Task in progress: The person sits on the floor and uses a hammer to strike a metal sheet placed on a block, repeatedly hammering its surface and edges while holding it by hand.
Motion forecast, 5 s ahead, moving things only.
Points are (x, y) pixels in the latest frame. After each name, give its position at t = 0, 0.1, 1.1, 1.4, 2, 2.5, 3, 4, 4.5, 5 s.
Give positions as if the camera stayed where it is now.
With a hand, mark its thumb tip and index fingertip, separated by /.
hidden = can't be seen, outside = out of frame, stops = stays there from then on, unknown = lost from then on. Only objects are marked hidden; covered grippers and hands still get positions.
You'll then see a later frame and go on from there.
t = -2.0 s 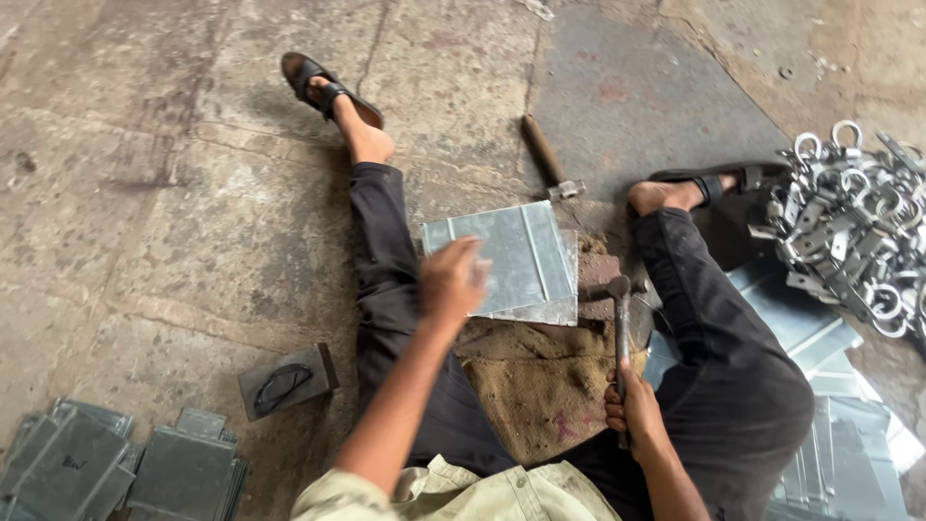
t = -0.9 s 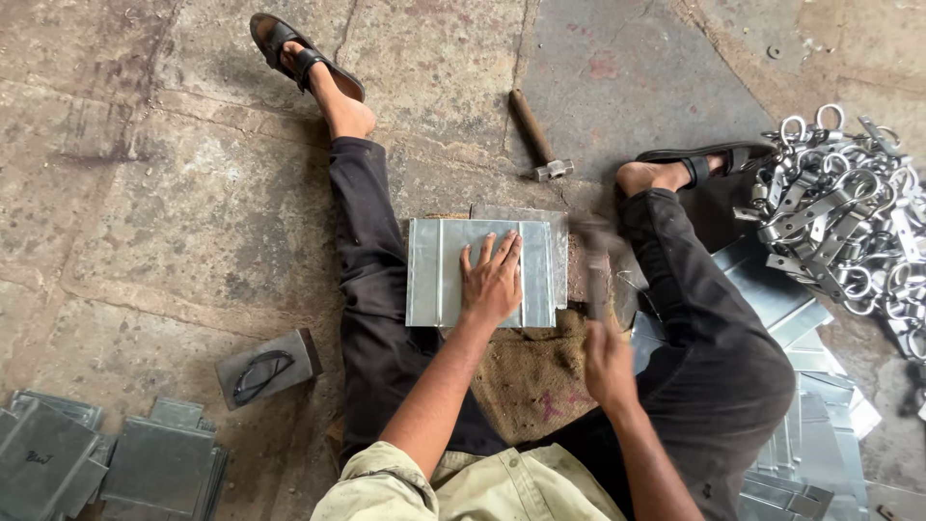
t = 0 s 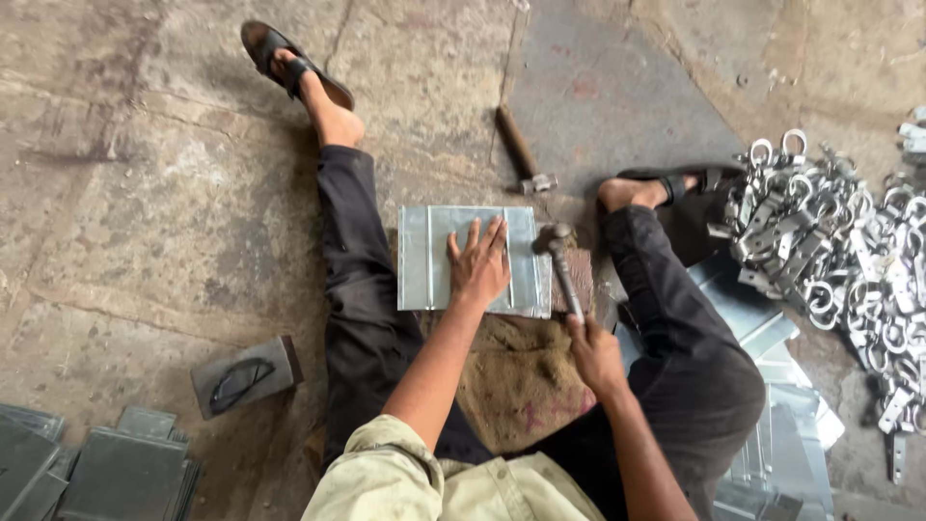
metal-handled hammer: (566, 285) (583, 276) (615, 309) (589, 297) (597, 320) (582, 322) (659, 333) (663, 315) (577, 320) (575, 331)
ribbed metal sheet: (467, 259) (470, 258) (467, 250) (466, 244) (471, 244) (489, 254) (483, 230) stops
left hand: (504, 253)/(503, 219) (504, 251)/(503, 217) (501, 242)/(500, 211) (499, 241)/(498, 209) (499, 235)/(492, 201) (501, 247)/(495, 216) (504, 234)/(505, 209) (501, 235)/(501, 209) (494, 233)/(499, 208) (491, 231)/(489, 199)
right hand: (579, 316)/(576, 331) (583, 314)/(578, 331) (594, 340)/(585, 353) (584, 343)/(574, 355) (594, 349)/(588, 370) (590, 350)/(576, 370) (625, 369)/(605, 373) (633, 364)/(608, 366) (571, 366)/(558, 381) (569, 371)/(574, 390)

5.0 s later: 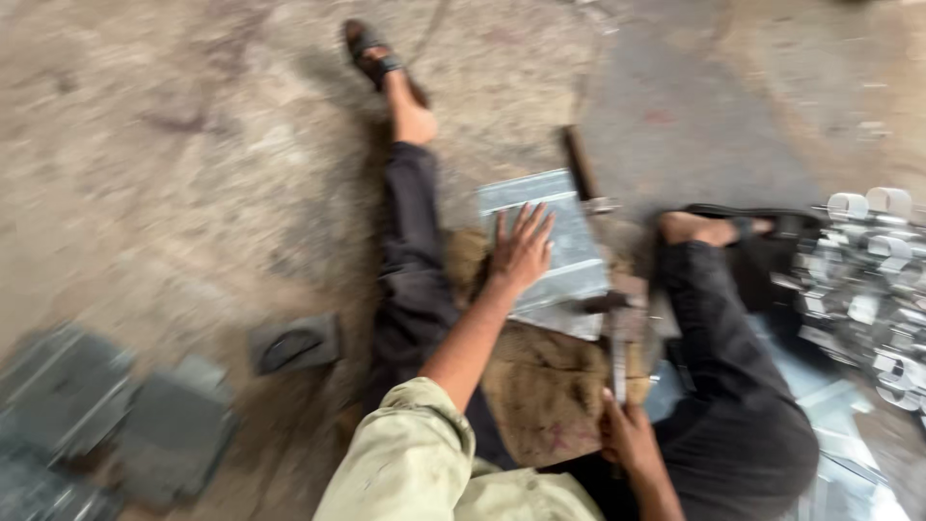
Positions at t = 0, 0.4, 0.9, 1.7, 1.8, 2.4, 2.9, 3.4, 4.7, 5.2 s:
metal-handled hammer: (618, 356) (605, 359) (610, 379) (616, 370) (617, 361) (630, 344) (723, 333) stops
ribbed metal sheet: (541, 243) (530, 236) (522, 232) (507, 236) (490, 242) (368, 231) stops
left hand: (546, 243)/(548, 211) (482, 255)/(475, 250) (493, 257)/(474, 251) (476, 255)/(463, 250) (459, 256)/(452, 250) (304, 275)/(291, 271) (468, 297)/(470, 288) (542, 386)/(546, 383) (548, 392)/(553, 391) unknown
right hand: (607, 394)/(609, 414) (591, 386)/(596, 391) (572, 379)/(589, 354) (581, 375)/(594, 341) (583, 372)/(598, 339) (586, 368)/(603, 346) (718, 393)/(739, 386) (763, 442)/(759, 457) (741, 506)/outside (726, 458)/(776, 469)

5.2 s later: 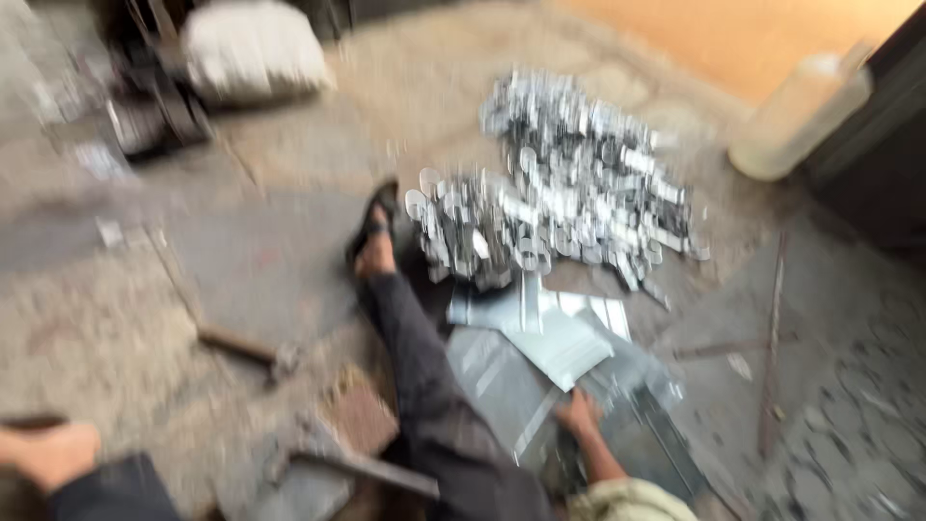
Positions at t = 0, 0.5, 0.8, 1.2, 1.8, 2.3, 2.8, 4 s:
ribbed metal sheet: hidden (524, 365) (515, 352) (492, 435) (486, 443) (445, 416) (479, 466) (372, 467)
shiny ribbed metal sheet: hidden (526, 366) (515, 354) (488, 440) (485, 441) (521, 411) (533, 421) (543, 362)
right hand: (556, 403)/(581, 372) (552, 390)/(561, 385) (540, 376)/(541, 363) (479, 504)/(473, 480) (522, 386)/(525, 386) (569, 384)/(553, 389) (581, 406)/(581, 410) (404, 416)/(399, 417)

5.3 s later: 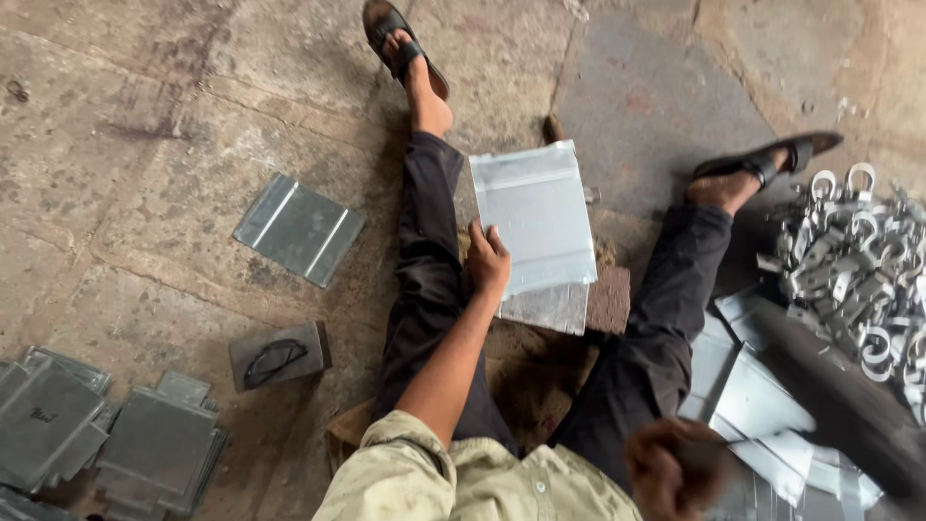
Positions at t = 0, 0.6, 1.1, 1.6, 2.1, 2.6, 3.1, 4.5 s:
metal-handled hammer: (789, 412) (652, 346) (578, 336) (758, 449) outside (648, 324) (624, 327) (593, 333)
right hand: (665, 441)/(687, 425) (635, 405)/(632, 390) (600, 381)/(593, 384) (748, 438)/(713, 416) outside/(779, 459) (663, 393)/(643, 393) (642, 362)/(623, 370) (615, 379)/(605, 382)

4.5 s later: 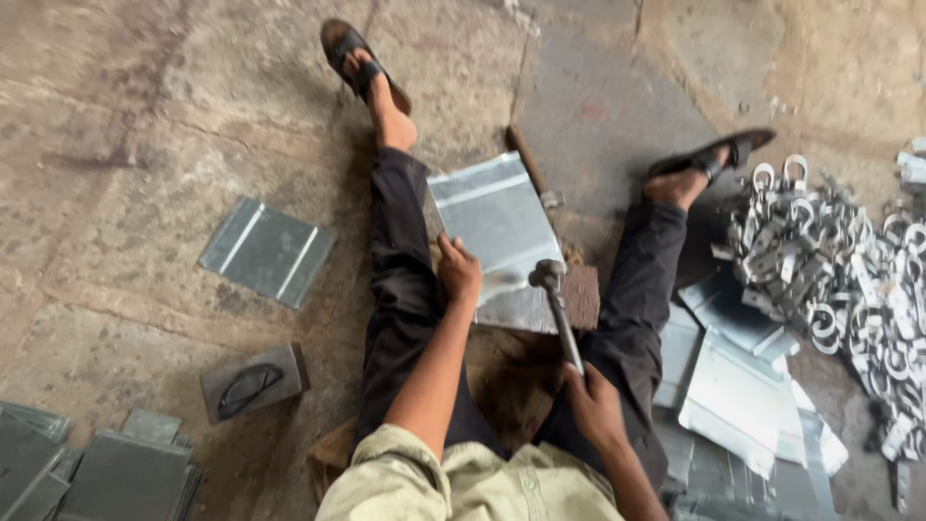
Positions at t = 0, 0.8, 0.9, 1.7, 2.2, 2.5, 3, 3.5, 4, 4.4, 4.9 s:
metal-handled hammer: (563, 326) (613, 297) (651, 289) (741, 306) (584, 318) (585, 347) (570, 349) (705, 444) (778, 431) (560, 337) (603, 313)
left hand: (459, 238)/(449, 229) (460, 236)/(450, 227) (459, 236)/(449, 226) (460, 237)/(451, 226) (460, 236)/(451, 226) (462, 256)/(447, 249) (464, 224)/(440, 224) stops
right hand: (586, 367)/(577, 372) (615, 356)/(602, 372) (646, 357)/(627, 373) (704, 381)/(671, 375) (583, 373)/(577, 391) (582, 388)/(576, 398) (575, 389)/(565, 400) (694, 399)/(723, 437) (720, 439)/(683, 408) (578, 385)/(569, 404) (602, 368)/(590, 380)

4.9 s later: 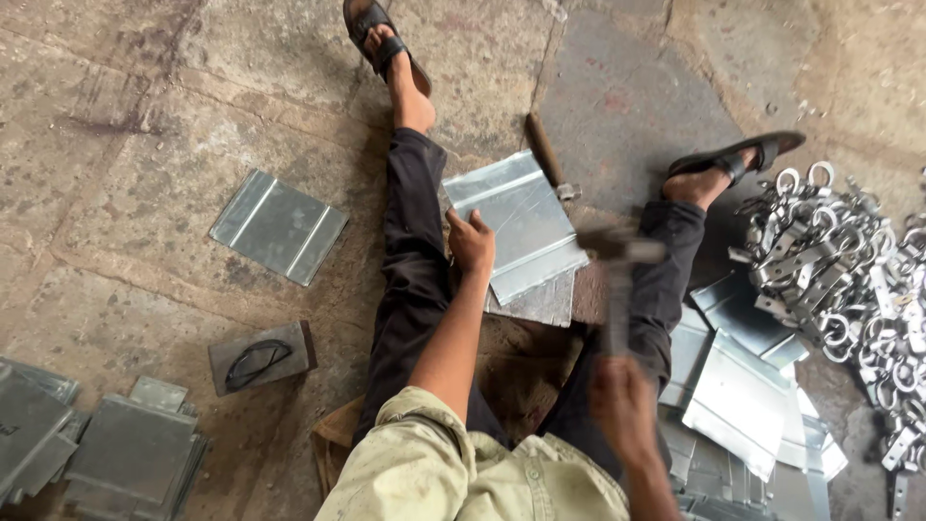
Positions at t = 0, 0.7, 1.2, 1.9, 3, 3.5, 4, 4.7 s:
metal-handled hammer: (616, 308) (654, 329) (632, 322) (626, 288) (586, 319) (593, 345) (607, 351) (608, 358)
ribbed metal sheet: (515, 227) (513, 229) (514, 228) (509, 220) (509, 221) (495, 215) (504, 265) (512, 269)
left hand: (474, 209)/(454, 205) (473, 212)/(454, 208) (474, 213)/(455, 208) (468, 210)/(452, 207) (465, 209)/(445, 204) (452, 205)/(434, 196) (542, 217)/(545, 210) (442, 243)/(434, 238)
right hand: (612, 363)/(599, 374) (630, 366)/(608, 369) (620, 348)/(605, 362) (626, 339)/(607, 359) (582, 354)/(574, 363) (597, 369)/(580, 389) (615, 364)/(590, 382) (589, 371)/(584, 386)

